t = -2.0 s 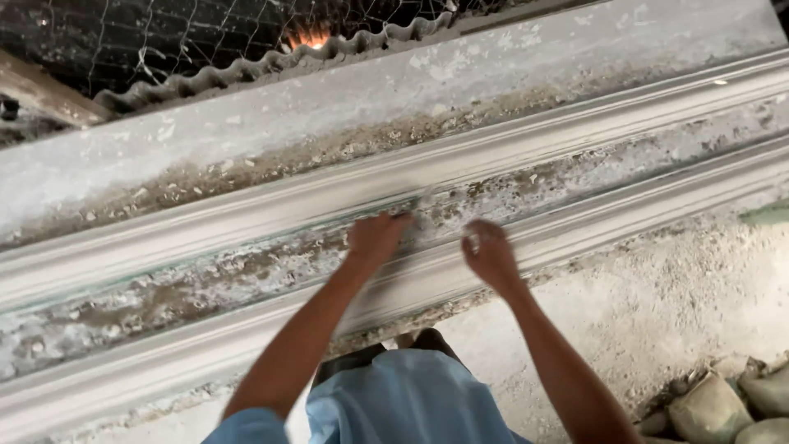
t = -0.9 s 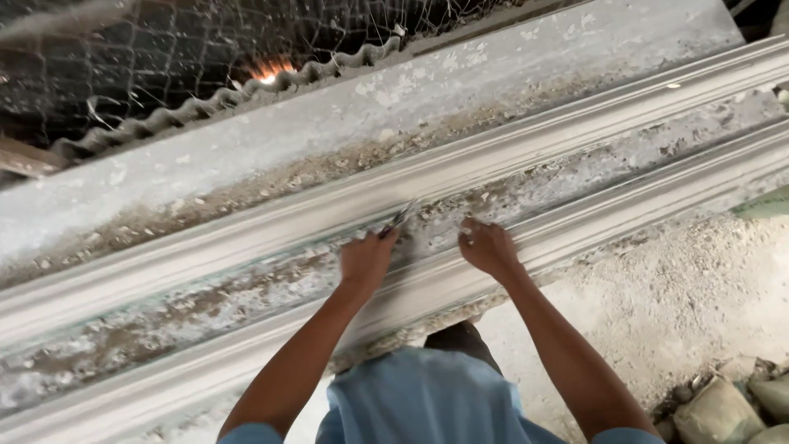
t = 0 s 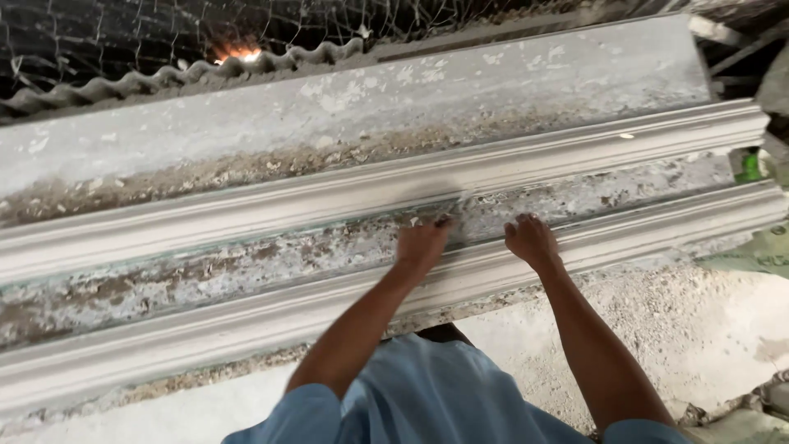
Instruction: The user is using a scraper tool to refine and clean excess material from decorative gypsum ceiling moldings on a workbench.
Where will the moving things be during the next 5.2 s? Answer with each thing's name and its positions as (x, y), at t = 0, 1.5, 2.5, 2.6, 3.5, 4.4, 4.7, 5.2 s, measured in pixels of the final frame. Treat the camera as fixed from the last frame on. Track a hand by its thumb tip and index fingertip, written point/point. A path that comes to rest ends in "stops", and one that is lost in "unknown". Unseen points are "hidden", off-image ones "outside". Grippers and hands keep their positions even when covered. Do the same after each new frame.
metal scraper with dark handle: (445, 217) (471, 208) (575, 193) (610, 186) (675, 172) (639, 173) (678, 170) (680, 164)
left hand: (437, 231)/(456, 213) (457, 229)/(464, 220) (565, 210)/(575, 199) (605, 200)/(610, 194) (661, 186)/(672, 176) (630, 190)/(643, 179) (680, 181)/(659, 186) (667, 179)/(679, 171)
right hand: (509, 223)/(520, 218) (622, 210)/(633, 195) (622, 204)/(625, 200) (623, 207)/(623, 199) (727, 176)/(723, 179) (715, 173)/(723, 188) (711, 175)/(724, 191) (706, 179)/(720, 189)

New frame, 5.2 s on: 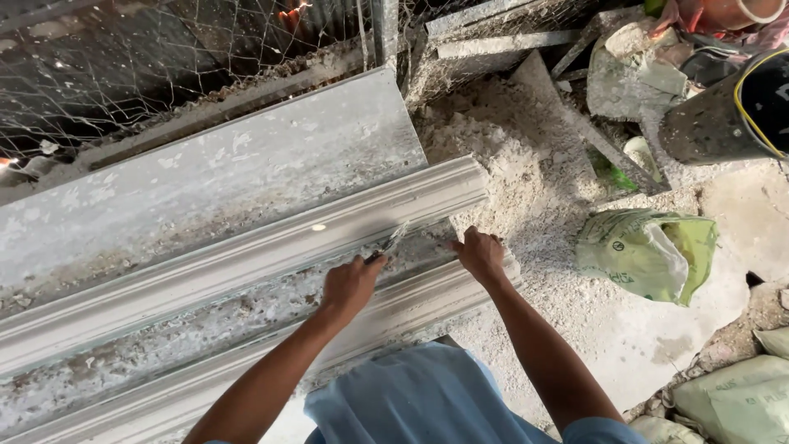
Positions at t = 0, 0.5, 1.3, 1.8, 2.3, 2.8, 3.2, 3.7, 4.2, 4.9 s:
metal scraper with dark handle: (383, 249) (436, 228) (470, 217) (491, 204) (424, 142) (438, 133) (397, 164) (447, 304) (489, 313) (520, 217)
left hand: (368, 270)/(384, 257) (432, 244)/(439, 238) (461, 235)/(462, 230) (486, 212)/(489, 212) (411, 155)/(416, 147) (432, 139)/(424, 151) (390, 165)/(388, 170) (432, 333)/(429, 308) (434, 336)/(438, 320) (435, 265)/(420, 243)
right hand: (449, 243)/(468, 248) (483, 239)/(505, 220) (531, 266)/(535, 255) (510, 259)/(515, 243) (491, 259)/(493, 246) (488, 275)/(484, 264) (485, 285)/(483, 272) (451, 325)/(438, 317) (491, 345)/(483, 328) (530, 230)/(526, 219)

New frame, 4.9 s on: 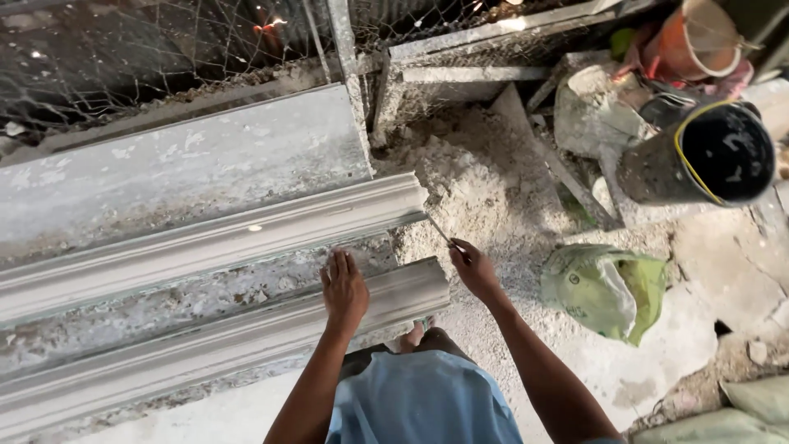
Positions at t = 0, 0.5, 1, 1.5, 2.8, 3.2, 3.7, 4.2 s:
metal scraper with dark handle: (445, 237) (443, 218) (451, 210) (446, 205) (474, 312) (471, 307) (470, 281) (489, 271)
right hand: (452, 250)/(453, 240) (454, 232)/(453, 223) (463, 222)/(461, 216) (459, 216)/(455, 213) (488, 331)/(484, 318) (483, 323)/(479, 310) (484, 296)/(481, 286) (506, 288)/(500, 279)

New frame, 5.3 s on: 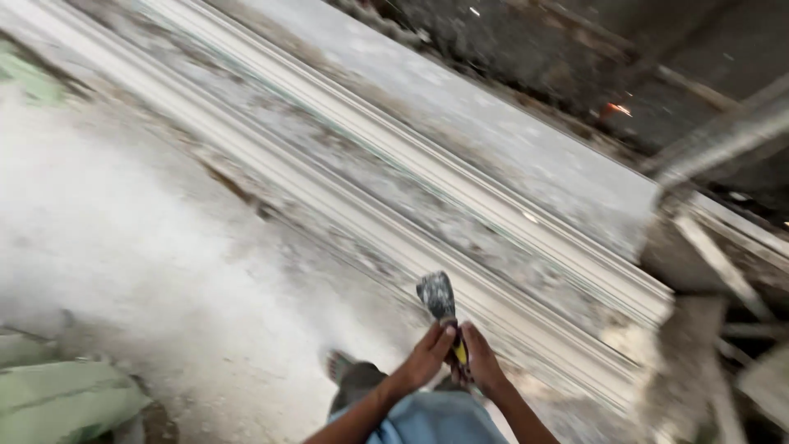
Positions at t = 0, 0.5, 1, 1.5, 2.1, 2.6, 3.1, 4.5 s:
metal scraper with dark handle: (445, 316) (208, 365) (162, 348) (50, 201) outside outside outside outside
left hand: (449, 328)/(459, 329) (214, 369)/(231, 369) (169, 337)/(183, 339) (52, 201)/(67, 205) outside outside outside outside
right hand: (469, 322)/(452, 340) (281, 405)/(286, 401) (80, 307)/(94, 313) outside outside/(5, 60) outside outside outside

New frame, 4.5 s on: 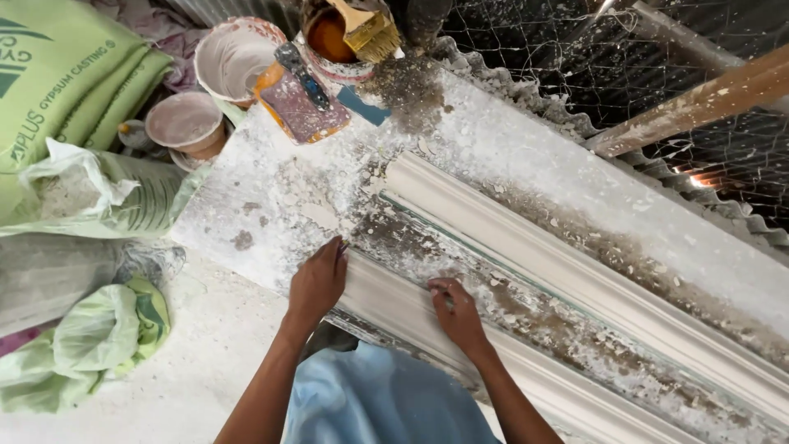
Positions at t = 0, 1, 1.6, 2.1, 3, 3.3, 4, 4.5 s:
metal scraper with dark handle: (341, 247) (347, 189) (353, 188) (323, 203) (344, 195) (348, 193) (368, 188) (371, 179)
left hand: (344, 255)/(339, 236) (335, 214)/(336, 198) (342, 214)/(343, 210) (319, 219)/(318, 204) (336, 217)/(335, 200) (340, 217)/(338, 199) (355, 206)/(358, 192) (363, 201)/(364, 194)
right hand: (434, 290)/(431, 281) (389, 200)/(399, 182) (378, 199)/(395, 164) (366, 187)/(374, 164) (390, 186)/(390, 185) (390, 182)/(389, 186) (391, 179)/(398, 182) (393, 179)/(397, 180)

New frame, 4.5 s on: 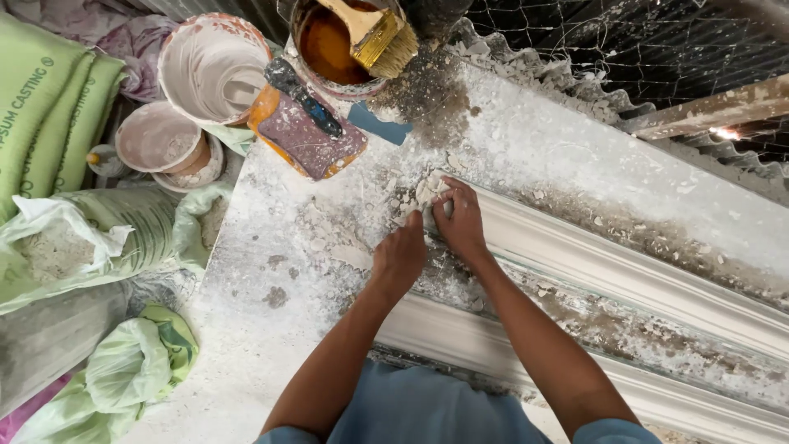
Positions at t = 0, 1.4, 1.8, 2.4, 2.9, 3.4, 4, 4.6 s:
metal scraper with dark handle: (417, 210) (410, 208) (421, 212) (419, 202) (423, 213) (432, 201) (434, 202) (426, 204)
left hand: (413, 235)/(413, 228) (401, 230)/(401, 214) (410, 232)/(409, 226) (404, 216)/(404, 207) (404, 231)/(408, 217) (418, 221)/(419, 214) (421, 220)/(422, 213) (418, 214)/(415, 210)
right hand: (438, 202)/(442, 201) (441, 203)/(448, 203) (439, 202)/(449, 199) (442, 195)/(437, 183) (442, 194)/(445, 189) stops

